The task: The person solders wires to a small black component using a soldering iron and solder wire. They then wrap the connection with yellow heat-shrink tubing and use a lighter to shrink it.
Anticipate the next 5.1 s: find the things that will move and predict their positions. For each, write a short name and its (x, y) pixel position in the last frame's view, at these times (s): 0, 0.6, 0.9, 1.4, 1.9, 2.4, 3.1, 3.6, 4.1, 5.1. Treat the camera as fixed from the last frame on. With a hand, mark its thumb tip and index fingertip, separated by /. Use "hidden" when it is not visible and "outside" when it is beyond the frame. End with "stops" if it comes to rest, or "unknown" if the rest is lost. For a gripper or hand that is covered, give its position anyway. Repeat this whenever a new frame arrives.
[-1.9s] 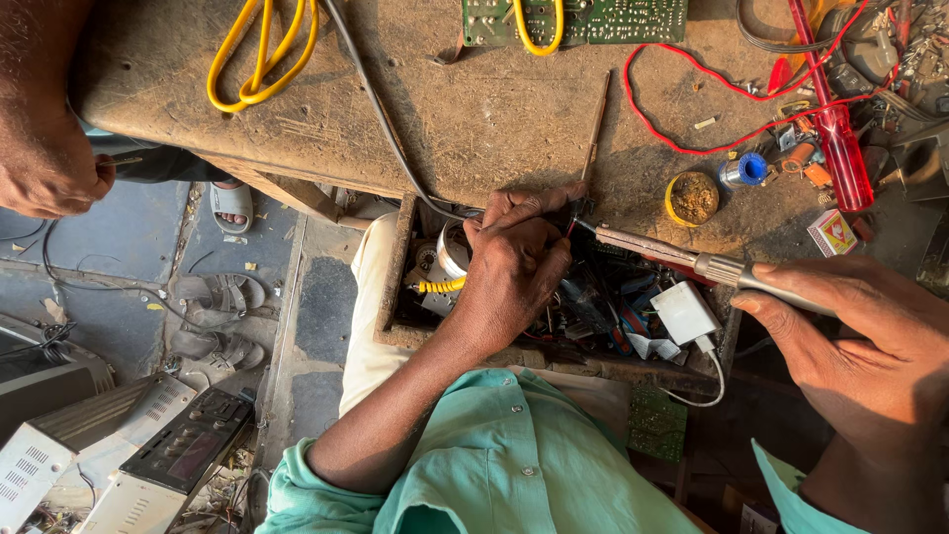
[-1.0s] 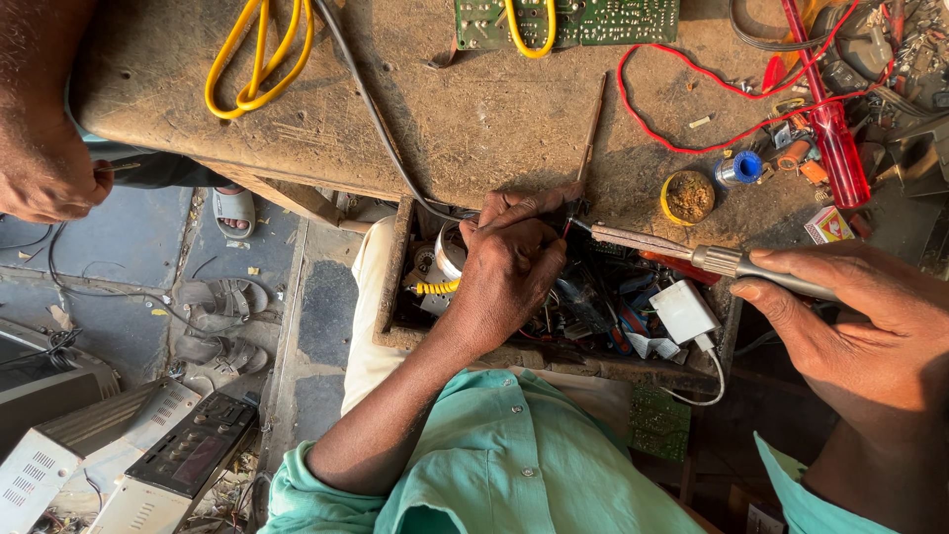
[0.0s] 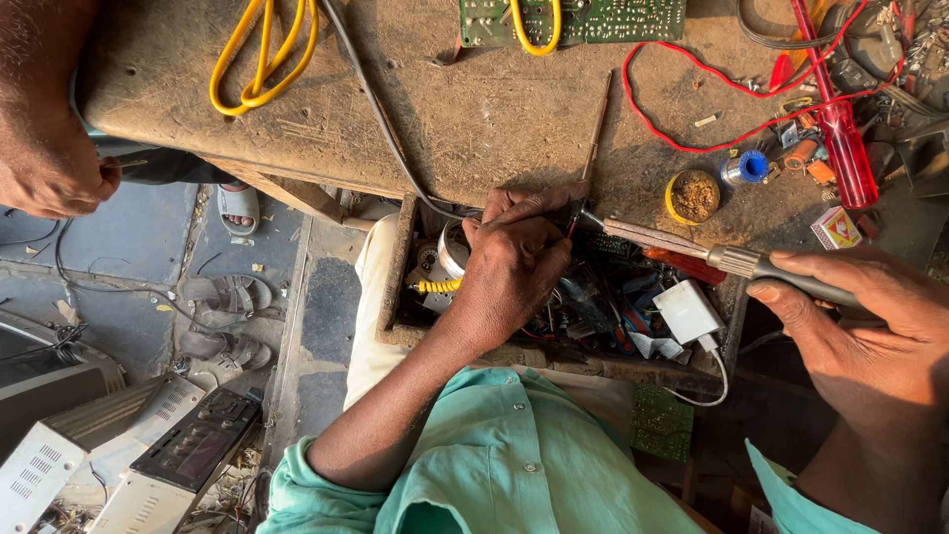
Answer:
soldering iron: (733, 261) (722, 265) (723, 261) (725, 256) (726, 258) (727, 260) (820, 283) outside outside (937, 236)
right hand: (756, 280)/(786, 246) (749, 283)/(778, 256) (746, 278)/(774, 259) (751, 273)/(771, 252) (749, 274)/(775, 249) (751, 273)/(775, 246) (851, 318)/(856, 299) outside (889, 285)/(880, 283) (617, 202)/(639, 165)

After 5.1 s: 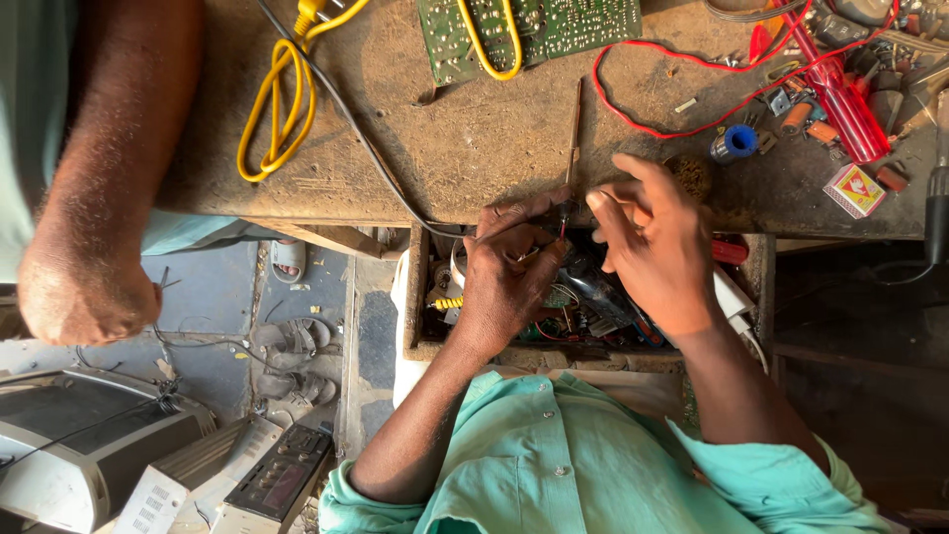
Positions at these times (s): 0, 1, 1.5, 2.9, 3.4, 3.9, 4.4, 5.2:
black component with metal rod: (571, 160) (656, 170) (671, 182) (568, 176) (573, 175) (574, 175) (568, 170) (569, 168)
yellow plastic handle with cord: (457, 301) (531, 310) (537, 309) hidden hidden (450, 336) (443, 333) (517, 273)
blue solder wire spool: (734, 142) (734, 142) (734, 142) (734, 142) (734, 142) (734, 142) (734, 150) (769, 179)
left hand: (560, 252)/(555, 250) (553, 277)/(562, 283) (557, 279)/(565, 285) (560, 268)/(559, 262) (558, 267)/(559, 261) (555, 266)/(553, 265) (546, 263)/(542, 255) (551, 268)/(544, 246)
right hand: (594, 202)/(614, 161) (609, 212)/(605, 216) (613, 224)/(610, 221) (565, 202)/(573, 172) (715, 221)/(746, 195) (904, 233)/outside (728, 166)/(739, 128) (776, 205)/(780, 147)

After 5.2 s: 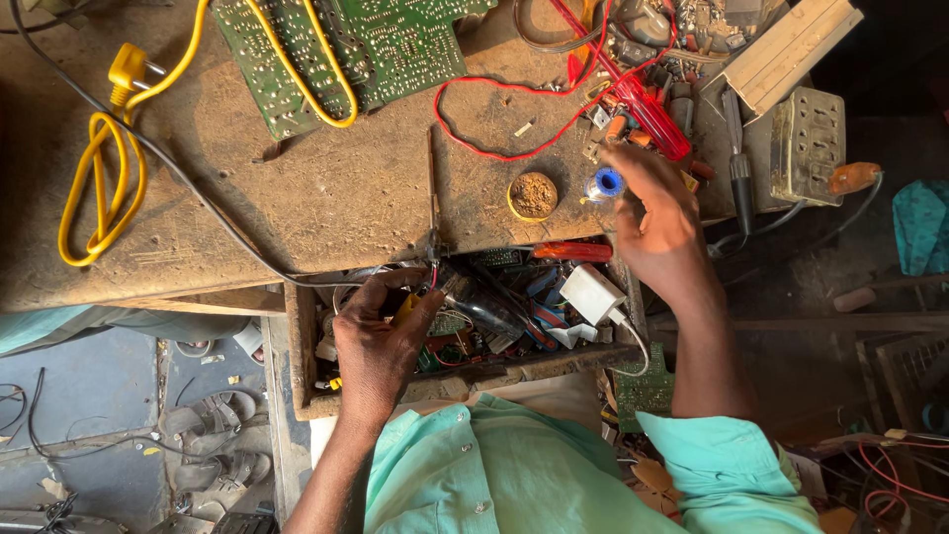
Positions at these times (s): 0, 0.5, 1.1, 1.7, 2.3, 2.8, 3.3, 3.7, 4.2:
blue solder wire spool: (605, 184) (616, 180) (608, 183) (609, 186) (608, 178) (601, 193) (598, 207) (598, 213) (596, 218)
right hand: (618, 205)/(605, 155) (599, 205)/(596, 189) (648, 139)/(650, 98) (600, 202)/(618, 162) (603, 198)/(611, 153) (593, 215)/(603, 164) (595, 241)/(600, 187) (585, 245)/(603, 192) (613, 235)/(601, 198)

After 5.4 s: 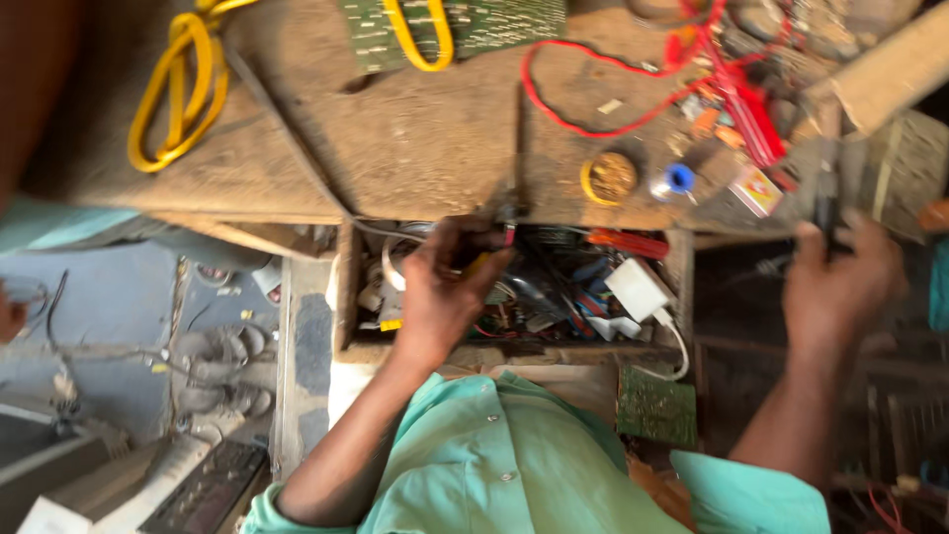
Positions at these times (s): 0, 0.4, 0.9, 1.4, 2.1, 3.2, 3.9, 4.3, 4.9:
soldering iron: (827, 181) (875, 215) (863, 270) (779, 176) (771, 166) (831, 291) (824, 291) (827, 292) (850, 296)
black component with metal rod: (517, 160) (511, 161) (515, 168) (512, 160) (518, 153) (535, 130) (542, 123) (540, 123) (524, 133)
yellow plastic handle with cord: (474, 267) (468, 266) (401, 317) (396, 319) (399, 311) (423, 284) (484, 233) (429, 283) (451, 262)
left hand: (504, 254)/(489, 229) (501, 254)/(488, 230) (501, 253)/(494, 239) (491, 255)/(485, 241) (499, 250)/(490, 229) (517, 219)/(515, 204) (516, 227)/(527, 183) (512, 225)/(534, 177) (506, 223)/(530, 177)
right hand: (812, 243)/(849, 226) (875, 259)/(903, 252) (895, 295)/(910, 284) (802, 194)/(821, 167) (797, 184)/(814, 163) (856, 314)/(869, 307) (847, 311)/(861, 306) (847, 314)/(862, 309) (882, 328)/(894, 316)

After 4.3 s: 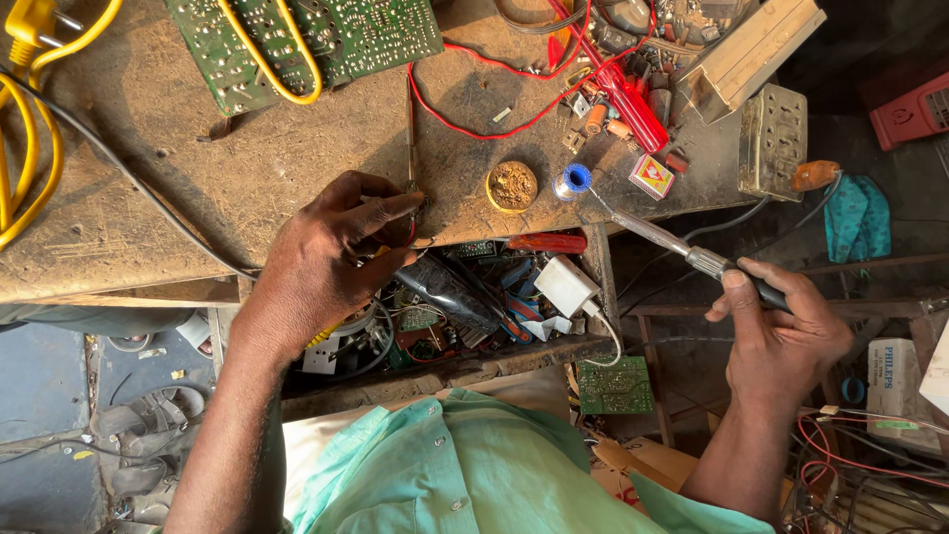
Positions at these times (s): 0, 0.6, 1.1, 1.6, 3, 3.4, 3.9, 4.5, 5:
soldering iron: (707, 261) (737, 256) (623, 237) (592, 220) (532, 214) (520, 231) (520, 233) (522, 235) (530, 229)
black component with metal rod: (412, 145) (401, 156) (402, 157) (390, 170) (391, 167) (392, 167) (397, 163) stops
yellow plastic handle with cord: (329, 328) (355, 299) (359, 303) (320, 340) (318, 336) stops
left hand: (407, 250)/(418, 200) (404, 249)/(418, 199) (421, 263)/(419, 189) (409, 260)/(385, 245) (412, 268)/(392, 242) (408, 268)/(393, 243) (408, 271)/(398, 243) stops
right hand: (732, 275)/(743, 268) (765, 281)/(773, 268) (661, 253)/(671, 238) (630, 229)/(640, 211) (562, 206)/(564, 183) (551, 241)/(550, 216) (550, 236)/(549, 207) (552, 229)/(551, 206) (560, 227)/(563, 200)

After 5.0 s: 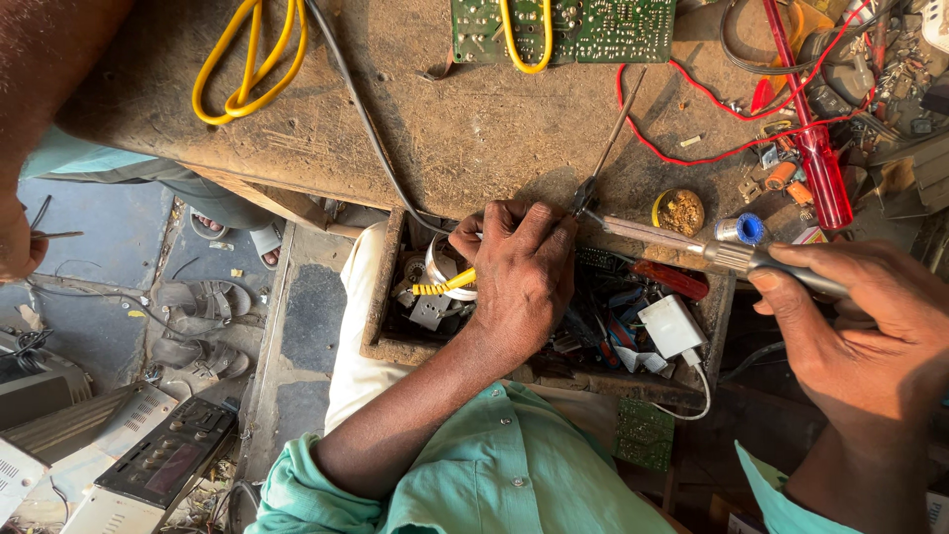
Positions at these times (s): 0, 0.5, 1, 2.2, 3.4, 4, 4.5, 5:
soldering iron: (730, 257) (728, 260) (736, 260) outside (922, 260) (936, 262) stops
black component with metal rod: (609, 144) (609, 146) (609, 146) (616, 151) (630, 144) stops
yellow plastic handle with cord: (464, 277) (465, 277) (466, 278) (469, 278) (486, 276) (484, 280) (553, 234) (540, 234)
left hand: (567, 250)/(575, 222) (566, 250)/(576, 221) (567, 250)/(576, 222) (565, 249)/(572, 224) (586, 227)/(590, 210) (591, 234)/(593, 206) (561, 258)/(564, 199) (547, 242)/(552, 201)
right hand: (767, 265)/(785, 241) (755, 270)/(775, 248) (748, 279)/(772, 251) outside (859, 337)/(848, 355) (853, 370)/(849, 379) (749, 337)/(787, 326) (624, 246)/(657, 210)

